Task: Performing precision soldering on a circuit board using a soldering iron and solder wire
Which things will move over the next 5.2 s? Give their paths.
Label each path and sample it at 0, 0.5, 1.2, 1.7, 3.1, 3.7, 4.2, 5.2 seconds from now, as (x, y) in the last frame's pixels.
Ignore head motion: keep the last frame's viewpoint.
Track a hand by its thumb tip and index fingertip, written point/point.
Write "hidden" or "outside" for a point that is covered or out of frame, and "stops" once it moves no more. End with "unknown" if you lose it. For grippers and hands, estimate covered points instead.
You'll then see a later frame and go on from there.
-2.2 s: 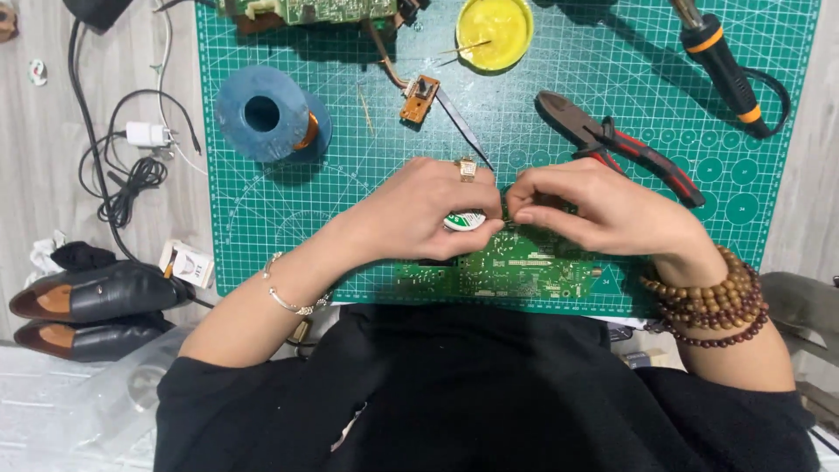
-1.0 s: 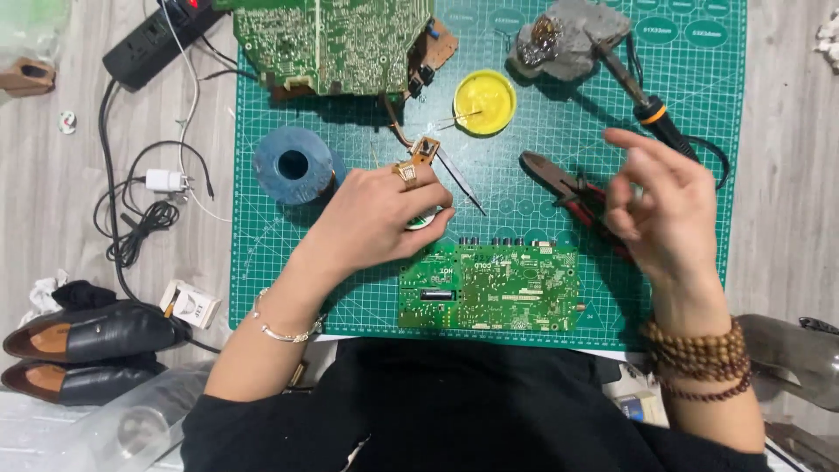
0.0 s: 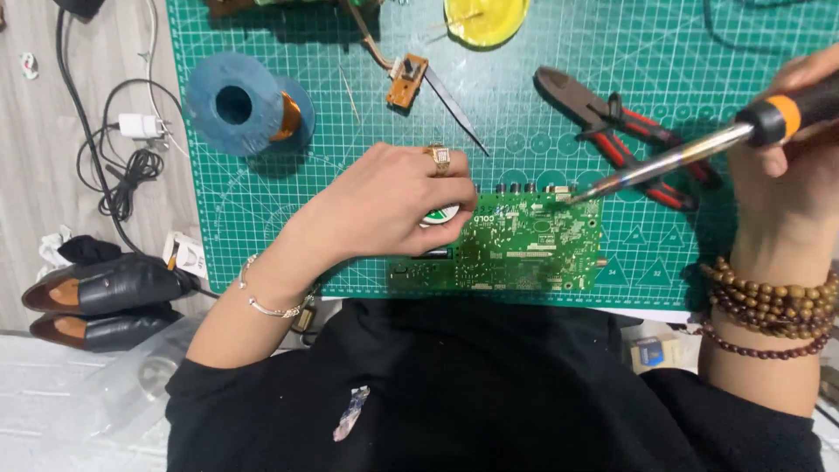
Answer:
black and orange soldering iron: (776, 119) (700, 148) (700, 147) (712, 155) (760, 135) (753, 131) (769, 119) (797, 113)
rectangular green circuit board: (498, 244) (498, 244) (498, 244) (498, 244) (498, 244) (516, 224) (512, 206) (506, 192)
left hand: (459, 209)/(455, 206) (470, 201)/(467, 201) (465, 203)/(464, 204) (466, 209)/(465, 211) (492, 343)/(497, 324) (526, 320)/(524, 306) (512, 298)/(498, 285) (502, 275)/(495, 277)
right hand: outside/(801, 88) (782, 107)/(736, 122) (785, 112)/(738, 125) (780, 119)/(730, 120) (820, 95)/(778, 101) (831, 79)/(787, 98) outside/(806, 82) outside/(826, 75)

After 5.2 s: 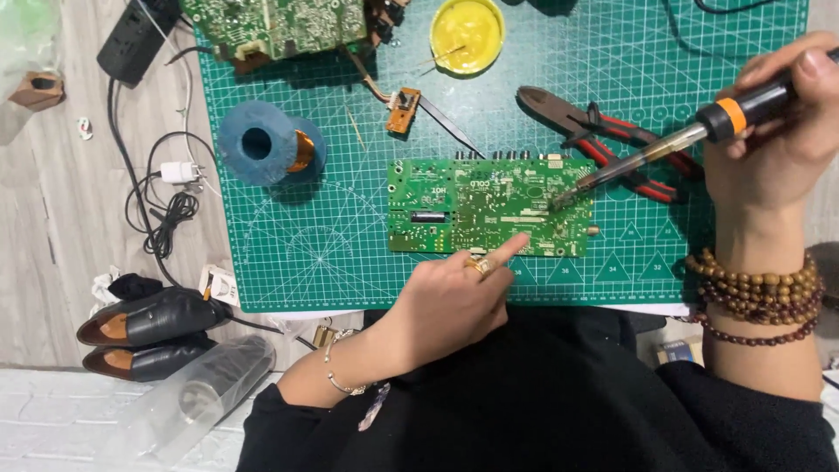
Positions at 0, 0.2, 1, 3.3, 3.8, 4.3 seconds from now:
black and orange soldering iron: (728, 117) (725, 117) (706, 141) hidden hidden (794, 118)
small solder wire spool with green and white label: hidden hidden (438, 234) (361, 194) (368, 190) (373, 194)
left hand: (492, 284)/(485, 286) (482, 279)/(475, 280) (468, 215)/(466, 212) (416, 193)/(413, 192) (420, 187)/(415, 189) (412, 204)/(405, 199)
right hand: (817, 59)/(765, 80) (817, 59)/(763, 85) (783, 86)/(742, 106) unknown

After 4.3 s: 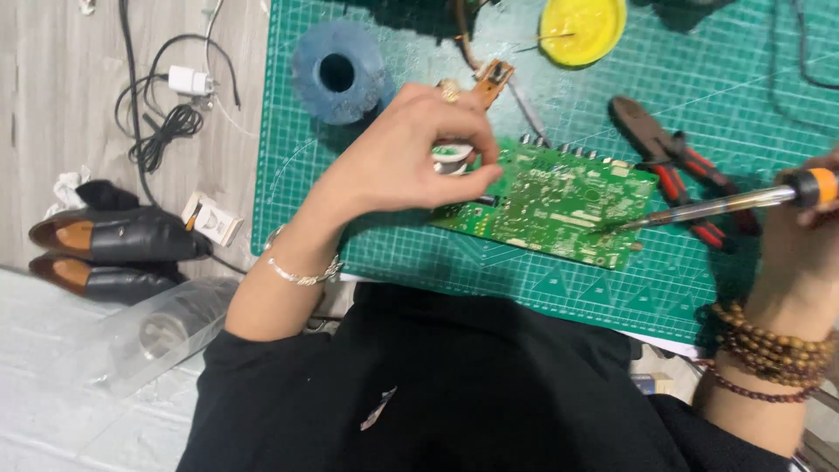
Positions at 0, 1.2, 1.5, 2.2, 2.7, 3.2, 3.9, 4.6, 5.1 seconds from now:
black and orange soldering iron: (815, 187) (791, 151) (780, 150) (773, 164) (739, 178) (679, 180) (641, 187) (629, 190) (627, 188)
small solder wire spool with green and white label: (451, 156) (526, 291) (536, 287) (429, 238) (431, 214) (449, 215) (456, 215) stops
rectangular green circuit board: (545, 199) (545, 199) (536, 172) (561, 170) stops
red and black cutting pliers: (658, 146) (658, 146) (660, 108) (683, 102) stops
left hand: (490, 177)/(483, 170) (535, 297)/(527, 289) (544, 294)/(537, 283) (451, 245)/(448, 233) (451, 206)/(447, 202) (458, 208)/(458, 199) (463, 202)/(460, 192) stops
right hand: outside outside outside/(830, 129) outside/(818, 142) (829, 142)/(781, 155) (747, 157)/(713, 151) (696, 168)/(679, 157) (678, 176)/(662, 160) (676, 174)/(659, 159)

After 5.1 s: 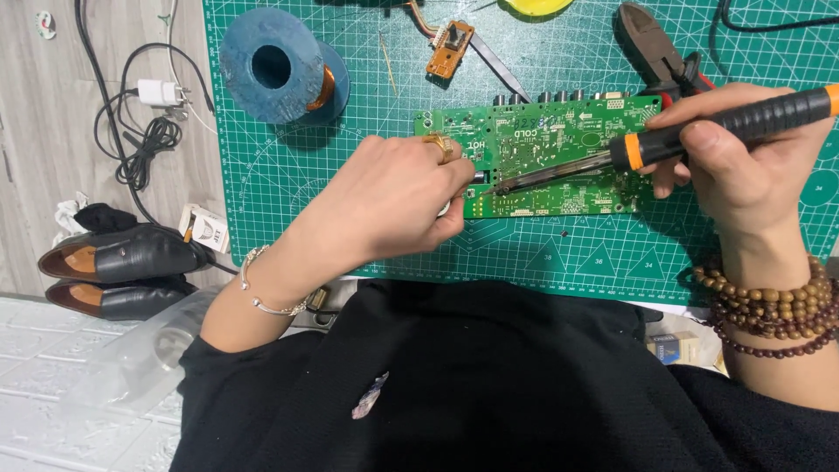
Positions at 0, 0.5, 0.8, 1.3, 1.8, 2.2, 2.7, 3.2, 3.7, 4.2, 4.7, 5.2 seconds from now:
black and orange soldering iron: (631, 151) (661, 100) (703, 59) (695, 57) (707, 78) (711, 97) (719, 104) (723, 105) (724, 104) stops
small solder wire spool with green and white label: (442, 207) (443, 173) (431, 155) (399, 121) (430, 149) (431, 168) (437, 167) (407, 149) (422, 140) (401, 147) (399, 156) (405, 158)
left hand: (449, 192)/(441, 183) (465, 172)/(440, 167) (445, 158)/(438, 147) (432, 134)/(430, 128) (463, 155)/(431, 156) (446, 175)/(444, 165) (453, 163)/(449, 155) (427, 165)/(423, 146) (447, 140)/(440, 131) (422, 154)/(409, 153) (408, 167)/(401, 164) (414, 166)/(406, 165)
right hand: (685, 130)/(666, 113) (739, 61)/(698, 63) (770, 16)/(731, 27) (770, 2)/(720, 22) (803, 25)/(759, 40) (796, 53)/(754, 66) (811, 59)/(764, 70) (817, 59)/(769, 69) (818, 55)/(762, 67) (825, 46)/(764, 61) (817, 52)/(760, 60) (815, 51)/(755, 61)

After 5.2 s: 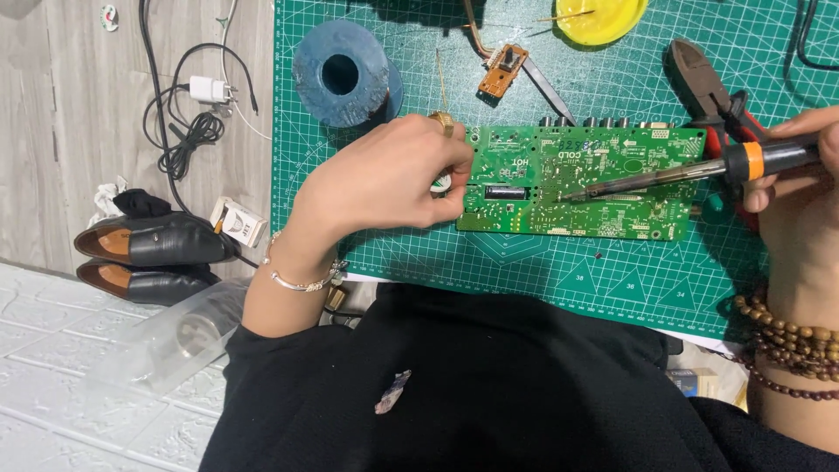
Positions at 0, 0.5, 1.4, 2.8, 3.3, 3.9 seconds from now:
black and orange soldering iron: (750, 161) (739, 167) (741, 165) (749, 96) (737, 111) (773, 98)
small solder wire spool with green and white label: (440, 184) (442, 186) (439, 187) (423, 135) (431, 130) (452, 132)
left hand: (448, 192)/(441, 191) (447, 195)/(440, 192) (444, 197)/(438, 191) (461, 144)/(463, 139) (475, 133)/(470, 131) (493, 124)/(483, 124)
right hand: (836, 127)/(778, 129) (828, 137)/(773, 137) (833, 132)/(775, 133) (834, 55)/(780, 70) (838, 69)/(779, 81) outside/(824, 66)

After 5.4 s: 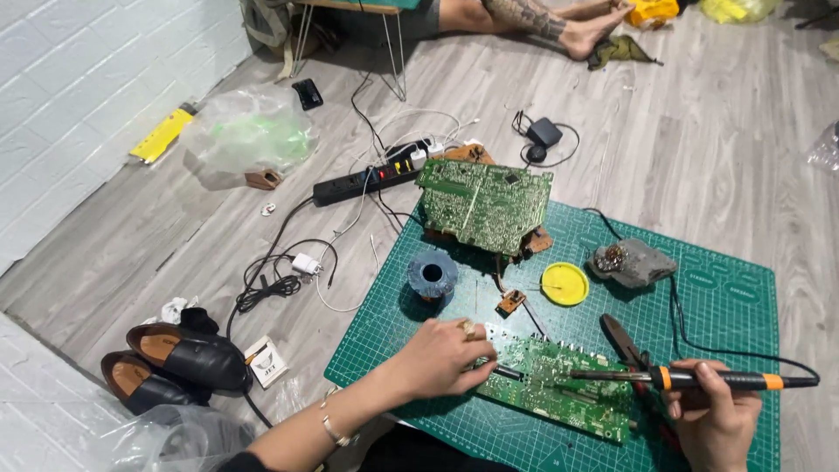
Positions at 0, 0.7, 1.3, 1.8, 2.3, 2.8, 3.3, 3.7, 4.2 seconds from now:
black and orange soldering iron: (663, 379) (631, 399) (616, 411) (723, 395) (698, 362) (694, 381) (687, 391) (679, 385) (679, 386)
rectangular green circuit board: (556, 385) (556, 385) (559, 382) (558, 354) (575, 341) (573, 338) stops
left hand: (490, 360)/(484, 356) (480, 363)/(468, 330) (487, 420)/(502, 328) (519, 400)/(535, 297) (538, 372)/(554, 270) (536, 363)/(571, 269) (524, 370)/(573, 278) (525, 375)/(575, 278) (524, 378)/(576, 281)
right hand: (703, 369)/(683, 368) (666, 393)/(654, 395) (647, 406)/(638, 404) (768, 392)/(741, 385) (753, 361)/(715, 356) (739, 389)/(716, 375) (732, 401)/(705, 385) (721, 392)/(694, 378) (720, 391)/(693, 377)

